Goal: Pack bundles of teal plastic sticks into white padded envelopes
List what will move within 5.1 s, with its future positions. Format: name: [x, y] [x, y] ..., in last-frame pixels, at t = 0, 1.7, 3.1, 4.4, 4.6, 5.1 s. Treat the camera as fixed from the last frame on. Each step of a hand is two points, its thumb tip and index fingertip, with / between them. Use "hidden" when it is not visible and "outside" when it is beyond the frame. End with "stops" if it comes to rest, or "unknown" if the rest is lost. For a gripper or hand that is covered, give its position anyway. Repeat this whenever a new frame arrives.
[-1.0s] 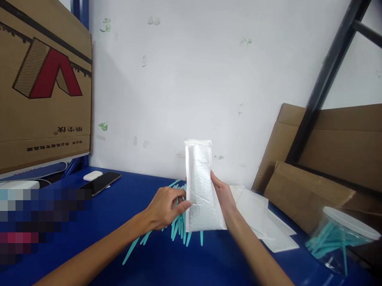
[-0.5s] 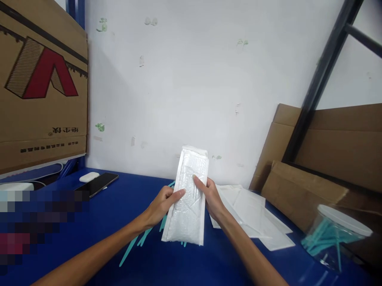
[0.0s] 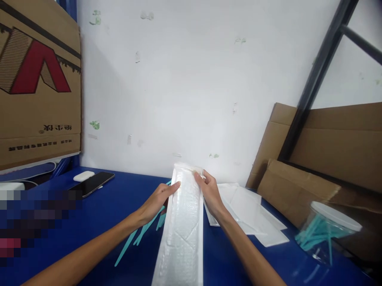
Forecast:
white padded envelope: [183, 222] hidden [218, 203] [216, 214] stops
bundle of teal plastic sticks: [140, 233] [140, 233] [140, 233] [140, 233] [136, 222] [135, 222]
left hand: [180, 187]/[176, 202] [158, 174]/[160, 176] [154, 171]/[155, 175] [164, 190]/[159, 201] [158, 193]/[149, 202] [145, 191]/[149, 191]

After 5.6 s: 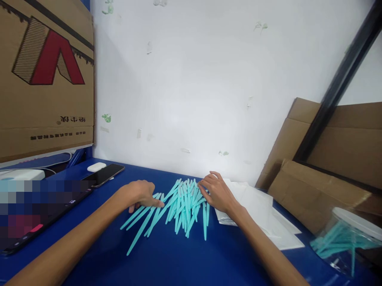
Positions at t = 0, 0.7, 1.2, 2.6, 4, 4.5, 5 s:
bundle of teal plastic sticks: [143, 214] [136, 211] [145, 199] [163, 191] [179, 186] [181, 192] [180, 194]
left hand: [161, 207]/[147, 204] [147, 210]/[142, 205] [153, 197]/[152, 194] [173, 188]/[169, 187] [188, 182]/[184, 188] [194, 188]/[190, 194] [189, 186]/[192, 199]
right hand: [201, 186]/[198, 188] [197, 190]/[195, 192] [196, 190]/[194, 194] [195, 193]/[193, 194] [200, 179]/[200, 168] [218, 178]/[203, 170] [206, 176]/[201, 178]

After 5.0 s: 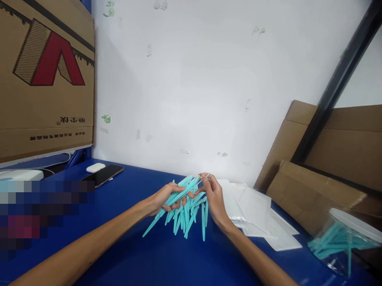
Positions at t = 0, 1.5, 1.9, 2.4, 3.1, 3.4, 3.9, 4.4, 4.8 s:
bundle of teal plastic sticks: [180, 195] [168, 182] [164, 187] [162, 188] [165, 180] [163, 181] [163, 186] [163, 192] [160, 192]
left hand: [189, 187]/[191, 200] [184, 182]/[174, 187] [174, 190]/[167, 191] [165, 196]/[161, 192] [168, 183]/[165, 187] [171, 184]/[164, 190] [173, 190]/[164, 190] [170, 205]/[160, 196] [162, 203]/[156, 196]
right hand: [205, 177]/[200, 179] [202, 183]/[197, 173] [193, 194]/[184, 186] [190, 199]/[180, 198] [191, 200]/[181, 200] [191, 200]/[181, 201] [190, 202]/[180, 201] stops

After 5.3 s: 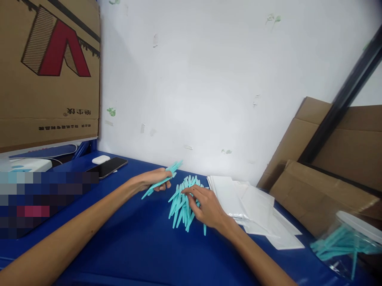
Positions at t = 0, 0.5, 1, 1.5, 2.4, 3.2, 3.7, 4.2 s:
bundle of teal plastic sticks: [163, 180] [164, 180] [169, 170] [169, 173] [171, 176] [171, 175] [171, 174] [175, 174]
white padded envelope: [259, 207] [259, 207] [259, 207] [259, 207] [259, 207] [259, 207] [263, 210] [264, 175]
left hand: [177, 178]/[168, 185] [176, 175]/[171, 177] [180, 173]/[170, 180] [180, 171]/[175, 184] [180, 179]/[172, 184] [180, 179]/[172, 183] [179, 179]/[172, 183] [176, 176]/[174, 182]
right hand: [190, 197]/[182, 194] [190, 197]/[181, 196] [192, 194]/[184, 194] [191, 195]/[183, 194] [199, 187]/[191, 184] [253, 193]/[259, 189] [247, 193]/[258, 181] [254, 165]/[244, 162]

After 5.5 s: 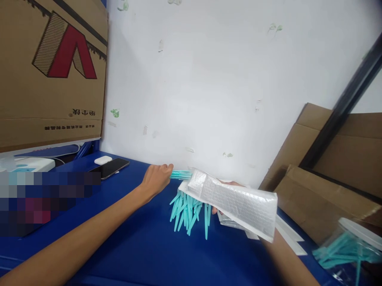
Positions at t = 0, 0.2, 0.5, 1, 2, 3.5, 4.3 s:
bundle of teal plastic sticks: [175, 175] [176, 175] [176, 175] [177, 174] [179, 179] [181, 191] [184, 184]
white padded envelope: [232, 203] [230, 203] [229, 203] [231, 202] [235, 198] [235, 223] [219, 232]
left hand: [162, 174]/[167, 173] [163, 174]/[167, 174] [164, 175]/[167, 175] [167, 174]/[169, 172] [170, 178]/[172, 176] [174, 185]/[182, 184] [174, 181]/[188, 177]
right hand: [218, 185]/[205, 190] [215, 183]/[204, 192] [213, 181]/[203, 197] [213, 180]/[204, 187] [224, 192]/[206, 184] [213, 181]/[196, 208] [200, 204]/[190, 193]

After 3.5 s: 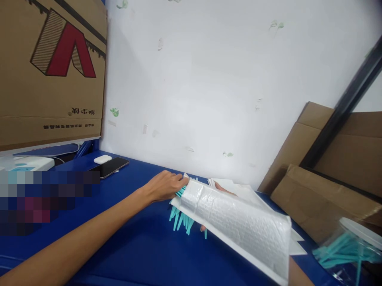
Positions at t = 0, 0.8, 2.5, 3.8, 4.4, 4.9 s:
white padded envelope: [235, 223] [217, 232] hidden [194, 231] [189, 230] [184, 232]
left hand: [174, 184]/[182, 184] [173, 180]/[188, 176] [191, 185]/[197, 180] [191, 177]/[191, 172] [189, 176]/[188, 174] [182, 176]/[185, 178]
right hand: [213, 180]/[195, 208] [199, 203]/[190, 193] unknown

